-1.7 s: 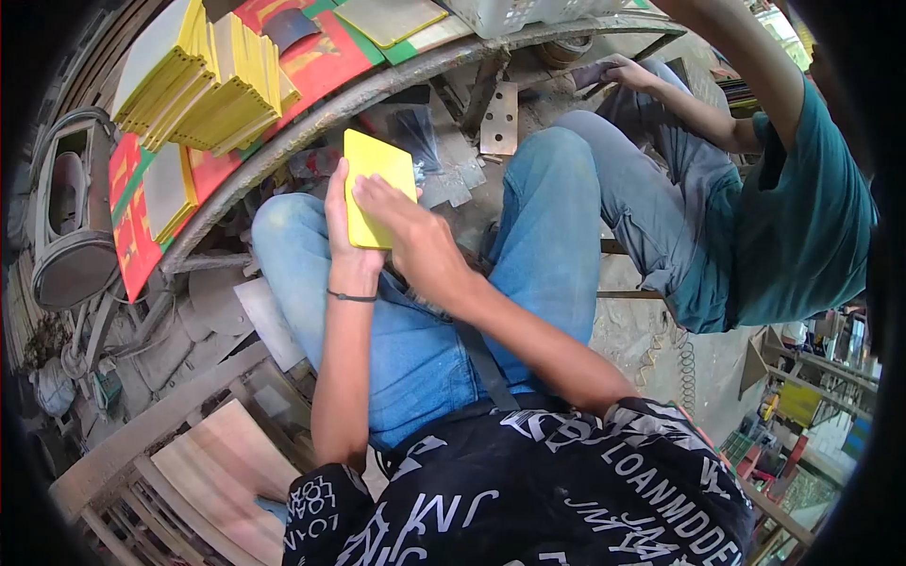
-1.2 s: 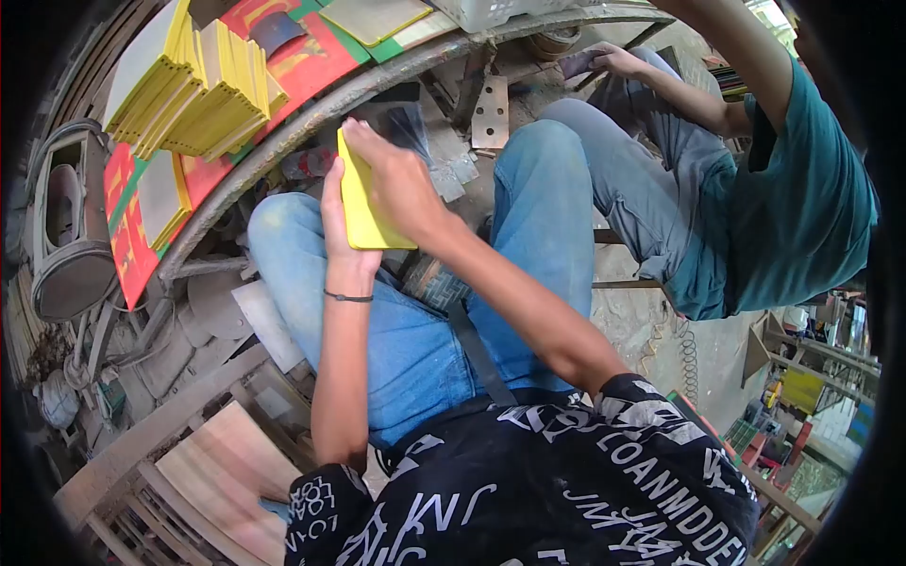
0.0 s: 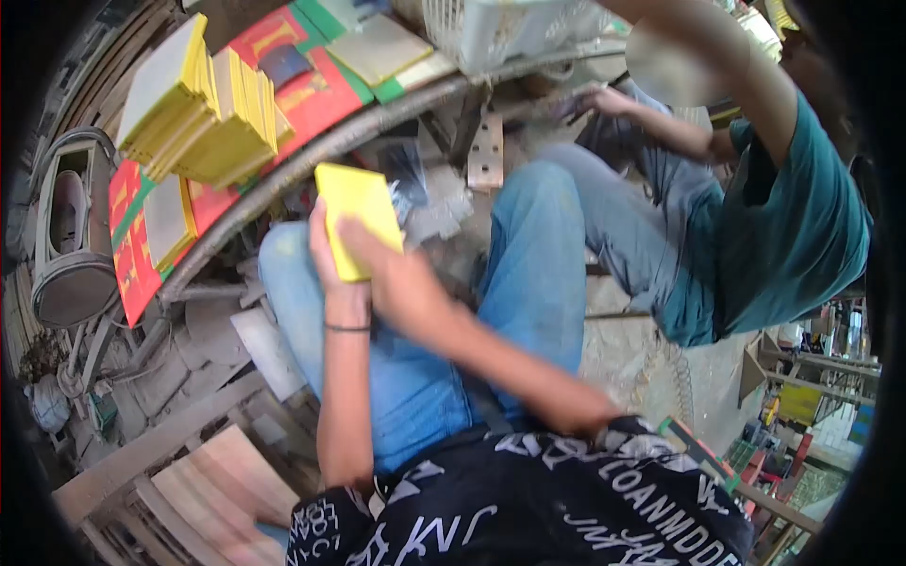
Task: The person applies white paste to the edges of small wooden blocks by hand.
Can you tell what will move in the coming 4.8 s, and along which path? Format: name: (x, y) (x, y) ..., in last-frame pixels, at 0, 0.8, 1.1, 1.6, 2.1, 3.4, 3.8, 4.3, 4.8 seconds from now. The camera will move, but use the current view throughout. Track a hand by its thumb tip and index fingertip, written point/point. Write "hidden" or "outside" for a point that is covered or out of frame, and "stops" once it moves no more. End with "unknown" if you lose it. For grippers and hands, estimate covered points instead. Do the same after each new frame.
yellow rectangular board: (358, 218) (399, 214) (400, 204) (424, 177) (415, 181) (393, 193) (396, 179) (406, 196) (403, 204)
left hand: (322, 200)/(357, 187) (361, 191)/(395, 180) (365, 183)/(404, 174) (405, 159)/(432, 159) (383, 155)/(412, 152) (340, 158)/(395, 143) (357, 159)/(383, 140) (372, 157)/(397, 145) (370, 156)/(396, 147)
right hand: (372, 260)/(354, 220) (411, 241)/(395, 199) (414, 232)/(397, 190) (446, 212)/(436, 172) (433, 187)/(429, 150) (403, 215)/(390, 171) (410, 218)/(397, 174) (416, 192)/(405, 150) (411, 186)/(397, 146)

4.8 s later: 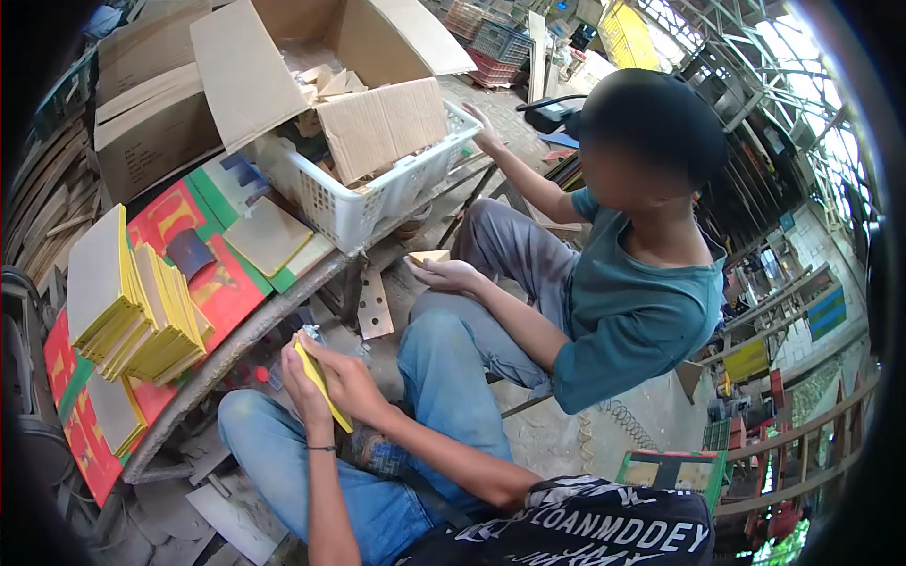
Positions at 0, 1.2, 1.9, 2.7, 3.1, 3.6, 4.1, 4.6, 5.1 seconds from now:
yellow rectangular board: (321, 385) (304, 366) (302, 384) (306, 380) (306, 386) (309, 381) (334, 399) (332, 394) (322, 402)
small piece of sandpaper: hidden hidden hidden hidden hidden hidden hidden (371, 381) (350, 374)
left hand: (286, 351)/(302, 335) (250, 365)/(291, 341) (257, 362)/(289, 338) (251, 361)/(284, 336) (247, 362)/(286, 343) (260, 354)/(299, 344) (286, 347)/(313, 343) (279, 353)/(319, 352) (271, 356)/(311, 363)
right hand: (325, 372)/(306, 341) (298, 393)/(281, 363) (310, 377)/(293, 350) (334, 380)/(312, 356) (338, 378)/(312, 356) (338, 406)/(310, 382) (331, 378)/(310, 349) (392, 402)/(371, 379) (376, 394)/(352, 379)

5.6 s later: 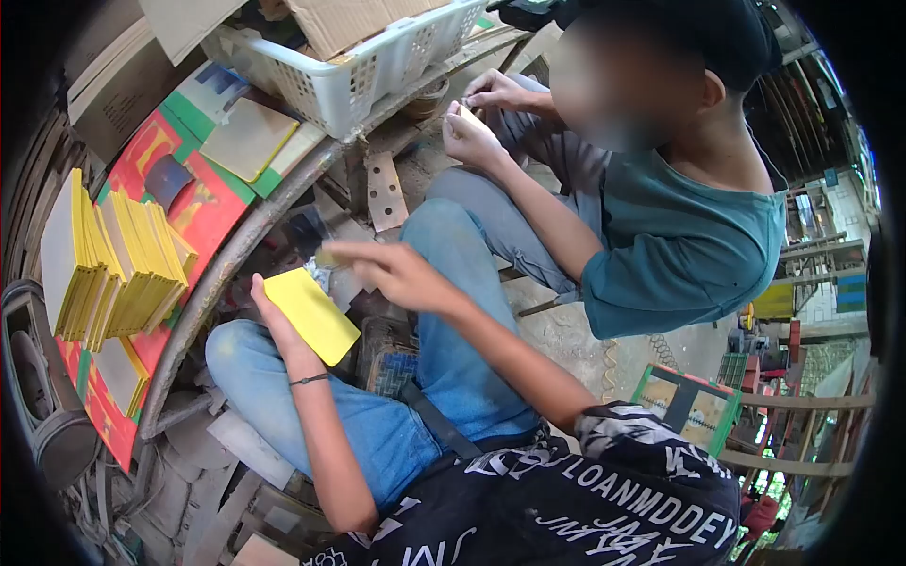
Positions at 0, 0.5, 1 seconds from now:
yellow rectangular board: (311, 314) (290, 318) (299, 305)
small piece of sandpaper: (327, 258) (344, 349) (345, 260)
left hand: (251, 276)/(296, 273) (233, 291)/(272, 282) (234, 287)/(283, 255)
right hand: (362, 288)/(329, 269) (367, 332)/(323, 335) (356, 277)/(339, 267)

